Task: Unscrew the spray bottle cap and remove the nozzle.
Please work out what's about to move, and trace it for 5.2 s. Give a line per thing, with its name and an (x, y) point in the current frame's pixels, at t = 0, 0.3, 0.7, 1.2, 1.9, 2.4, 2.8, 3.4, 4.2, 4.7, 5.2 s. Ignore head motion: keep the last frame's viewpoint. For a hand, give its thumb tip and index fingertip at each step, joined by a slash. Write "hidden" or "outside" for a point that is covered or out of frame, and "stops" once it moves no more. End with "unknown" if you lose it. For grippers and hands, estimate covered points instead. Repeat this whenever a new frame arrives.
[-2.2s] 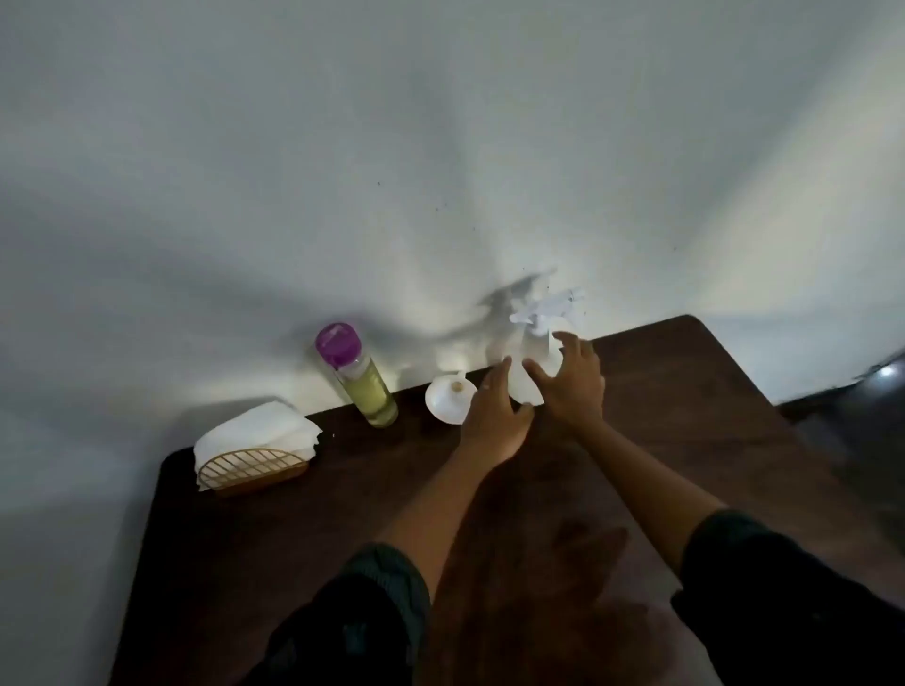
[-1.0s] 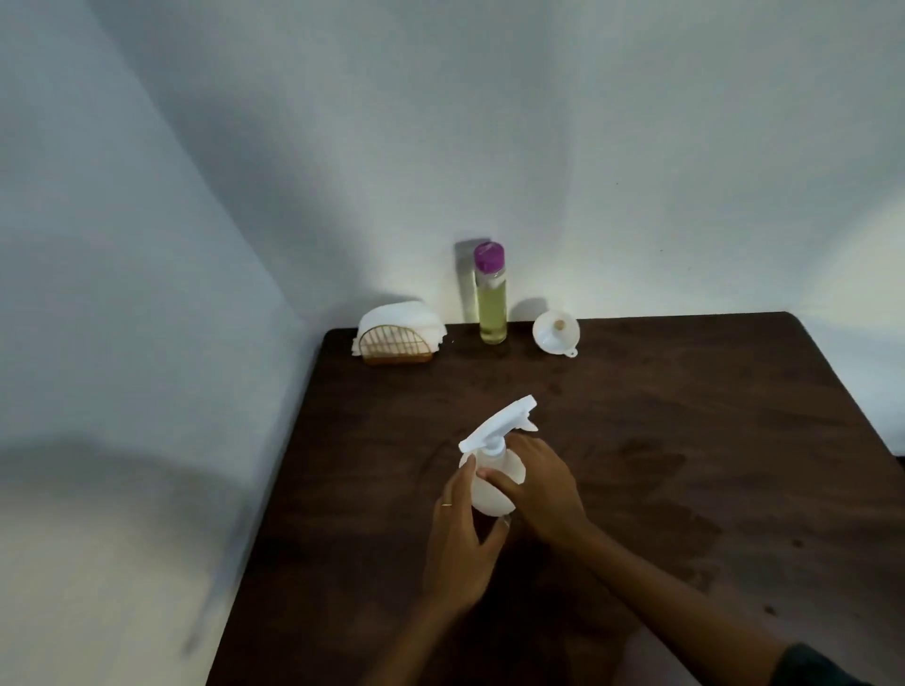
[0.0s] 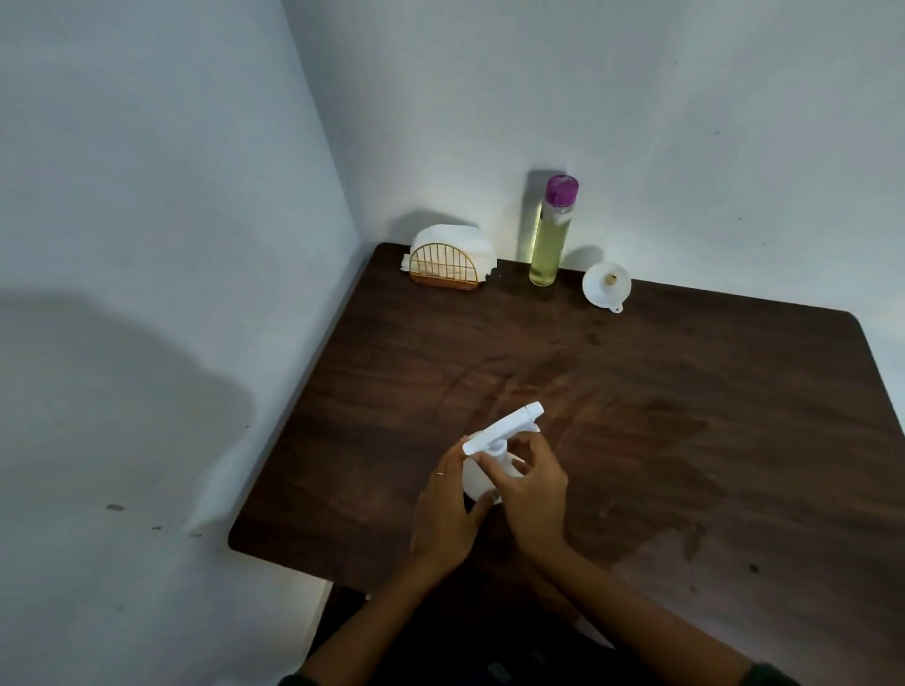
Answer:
white trigger spray nozzle with tube: (502, 430) (500, 428) (501, 426) (501, 425) (500, 423) (495, 422) (499, 408) (521, 294) (582, 269) (665, 306) (582, 448)
right hand: (479, 453)/(502, 438) (490, 453)/(496, 437) (482, 449)/(502, 430) (483, 451)/(504, 426) (487, 457)/(494, 431) (488, 458)/(497, 421) (482, 438)/(497, 422) (488, 338)/(513, 294) (560, 287)/(563, 271) (687, 331)/(645, 307) (600, 468)/(576, 460)

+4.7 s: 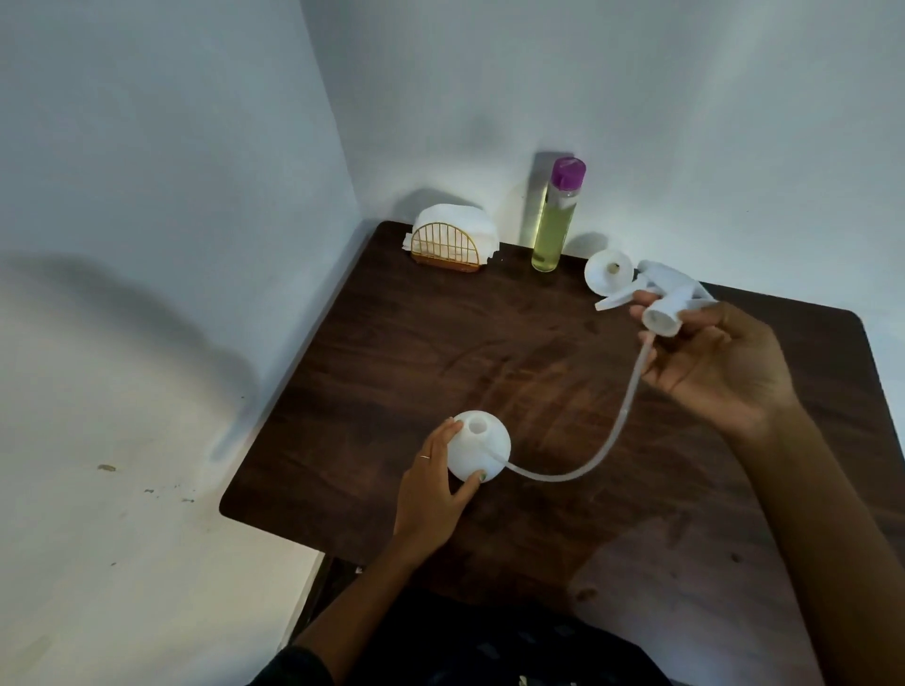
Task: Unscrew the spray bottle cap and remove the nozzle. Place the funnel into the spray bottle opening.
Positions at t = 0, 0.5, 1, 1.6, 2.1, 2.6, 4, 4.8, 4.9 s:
white spray bottle body: (478, 447) (477, 445) (476, 446) (473, 446) (473, 446) (473, 446) (474, 460) (478, 467) (478, 468)
white trigger spray nozzle with tube: (662, 293) (573, 434) (547, 438) stops
white plastic funnel: (608, 272) (608, 272) (608, 272) (608, 272) (608, 272) (604, 270) (494, 403) (478, 420) (478, 421)
left hand: (483, 469)/(461, 419) (484, 467)/(460, 417) (484, 467)/(457, 419) (430, 417)/(443, 388) (573, 288)/(564, 275) (590, 280)/(588, 257) (481, 441)/(468, 411) (457, 448)/(451, 431) (458, 449)/(451, 432)
right hand: (682, 318)/(641, 292) (589, 454)/(566, 445) (569, 453)/(561, 451) (608, 410)/(599, 411) (630, 315)/(633, 304) (610, 283)/(620, 261) (524, 374)/(512, 360) (503, 394)/(503, 380) (504, 394)/(501, 381)

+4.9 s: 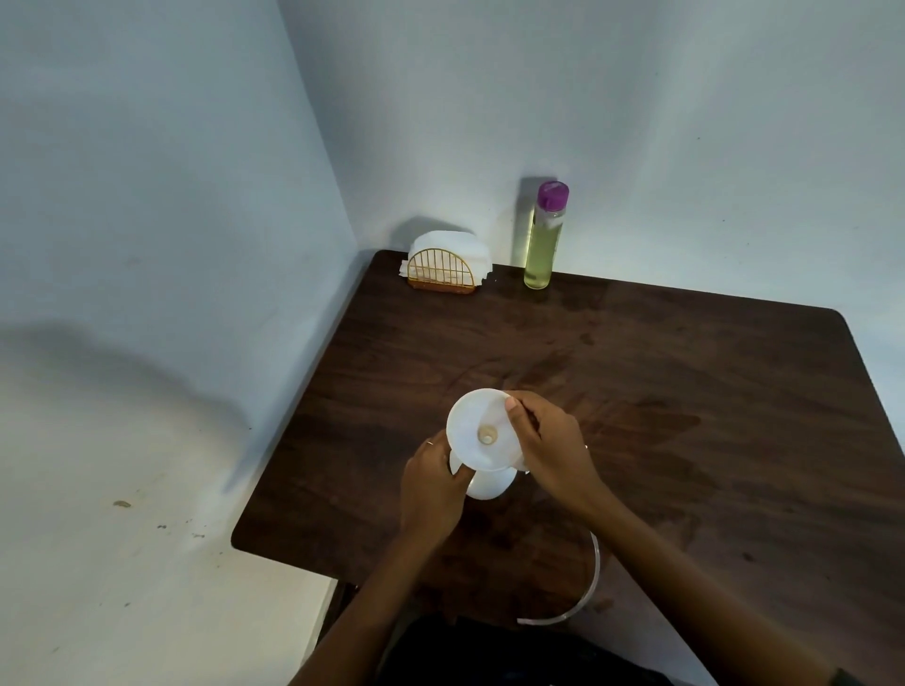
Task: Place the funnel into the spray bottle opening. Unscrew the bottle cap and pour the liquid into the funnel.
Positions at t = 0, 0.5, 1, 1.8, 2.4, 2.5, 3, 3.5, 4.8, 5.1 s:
clear bottle of yellow liquid: (542, 249) (542, 249) (542, 249) (542, 249) (545, 242) (546, 247) (539, 221) (526, 208) (509, 230) (508, 242)
purple bottle cap: (553, 197) (553, 197) (553, 197) (553, 197) (554, 199) (554, 199) (555, 145) (554, 51) (533, 99) (533, 100)
left hand: (468, 460)/(461, 444) (483, 455)/(464, 435) (453, 462)/(446, 416) (530, 286)/(514, 264) (548, 265)/(535, 244) (551, 263)/(535, 246) (574, 229)/(536, 217) (567, 205)/(532, 179) (544, 232)/(506, 200) (542, 243)/(506, 216)
right hand: (510, 401)/(507, 390) (510, 403)/(507, 386) (549, 385)/(531, 385) (550, 261)/(566, 241) (532, 236)/(558, 225) (532, 238)/(560, 226) (524, 203)/(561, 186) (525, 37)/(552, 27) (467, 103)/(475, 99) (484, 120)/(476, 107)

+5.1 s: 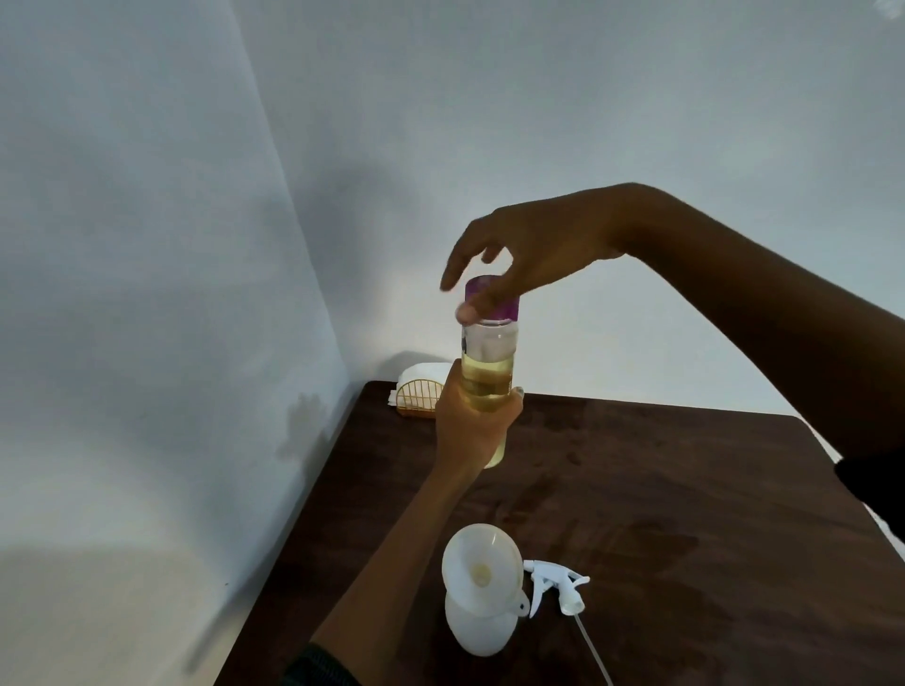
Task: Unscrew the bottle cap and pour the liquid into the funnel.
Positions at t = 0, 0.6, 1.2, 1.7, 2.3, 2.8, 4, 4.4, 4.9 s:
clear bottle of yellow liquid: (486, 382) (493, 386) (498, 386) (487, 385) (482, 390) (483, 392) (493, 381) (528, 426) (551, 517)
purple bottle cap: (492, 297) (496, 303) (504, 313) (502, 280) (597, 476) (629, 635) stops
left hand: (515, 384)/(483, 362) (523, 388)/(487, 362) (530, 391)/(496, 366) (519, 398)/(489, 375) (515, 405)/(490, 389) (514, 410)/(490, 396) unknown
right hand: (457, 311)/(450, 296) (491, 320)/(463, 312) (457, 310)/(490, 307) (507, 299)/(462, 271) (594, 490)/(600, 476) (617, 652)/(637, 631) (457, 383)/(459, 353) (493, 435)/(496, 408) (521, 545)/(523, 506)

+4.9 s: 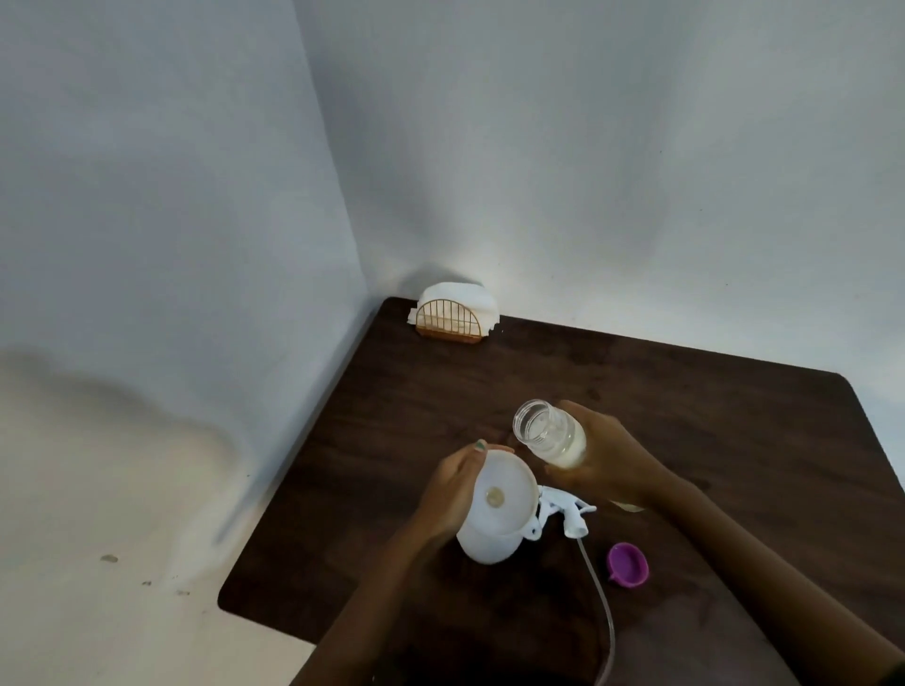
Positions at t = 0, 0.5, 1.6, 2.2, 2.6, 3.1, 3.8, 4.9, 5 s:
clear bottle of yellow liquid: (574, 450) (579, 462) (591, 448) stops
left hand: (482, 441)/(510, 452) (481, 444)/(492, 466) (479, 442)/(492, 466) (478, 443)/(491, 466) (480, 441)/(486, 472) (480, 440)/(486, 470) (481, 439)/(487, 473) (482, 442)/(500, 469) (482, 441)/(499, 469)
right hand: (538, 473)/(544, 436) (547, 490)/(546, 452) (549, 479)/(540, 433) (550, 476)/(540, 433) stops

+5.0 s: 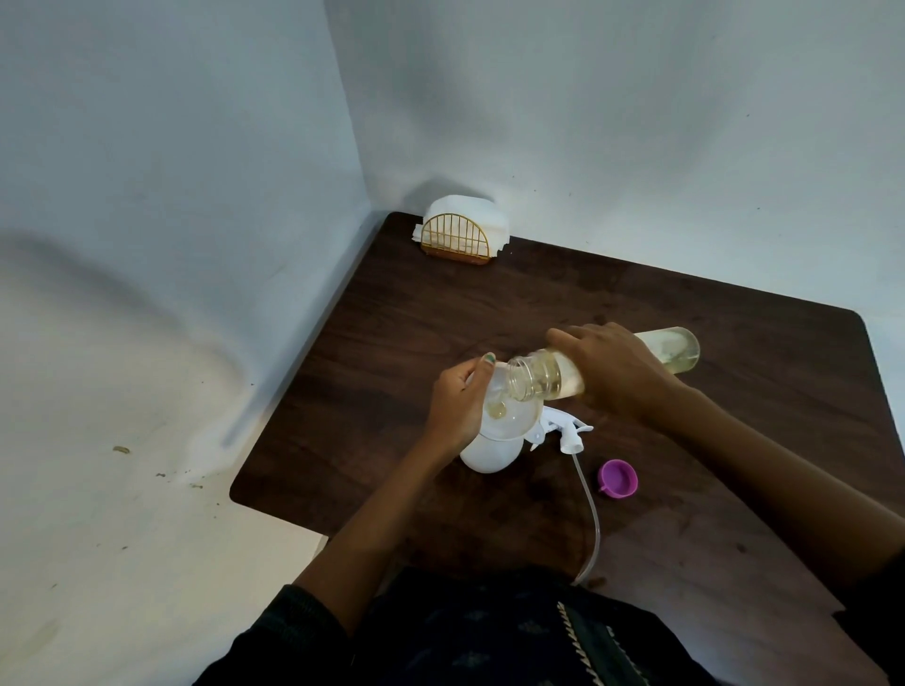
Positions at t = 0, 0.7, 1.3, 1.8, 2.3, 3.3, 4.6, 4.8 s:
left hand: (489, 355)/(505, 383) (488, 355)/(486, 390) (489, 353)/(489, 385) (490, 353)/(489, 388) (489, 355)/(500, 388) (490, 354)/(488, 388) (490, 354)/(491, 388) (489, 353)/(496, 385)

